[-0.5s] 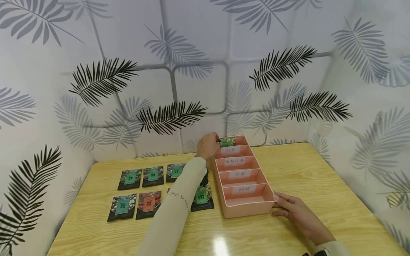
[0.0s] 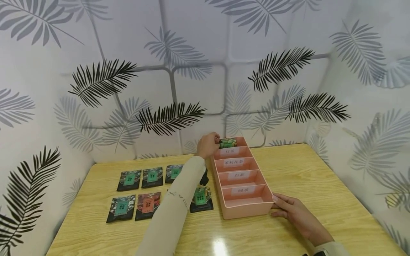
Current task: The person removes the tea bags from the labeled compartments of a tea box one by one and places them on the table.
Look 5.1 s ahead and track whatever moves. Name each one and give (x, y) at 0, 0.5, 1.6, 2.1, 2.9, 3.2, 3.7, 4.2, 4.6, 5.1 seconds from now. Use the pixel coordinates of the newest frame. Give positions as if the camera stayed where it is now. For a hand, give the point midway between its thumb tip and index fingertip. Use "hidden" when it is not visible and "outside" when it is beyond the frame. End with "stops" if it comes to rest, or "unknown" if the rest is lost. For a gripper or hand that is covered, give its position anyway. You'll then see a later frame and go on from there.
green and black tea bag: (227, 144) (230, 145) (221, 138) (216, 143) (210, 154) (209, 159) (205, 170) (202, 188) (203, 207) (203, 221)
left hand: (219, 140) (224, 141) (214, 130) (209, 135) (201, 144) (200, 149) (195, 158) (191, 174) (193, 189) (194, 201)

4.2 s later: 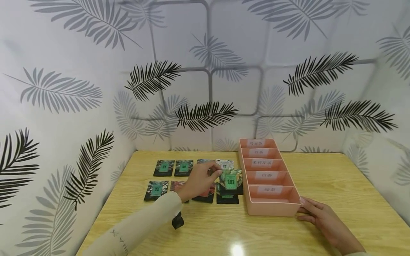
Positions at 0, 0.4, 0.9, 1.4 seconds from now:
green and black tea bag: (231, 182) (231, 201) (231, 214) hidden
left hand: (222, 168) (223, 183) (223, 194) unknown

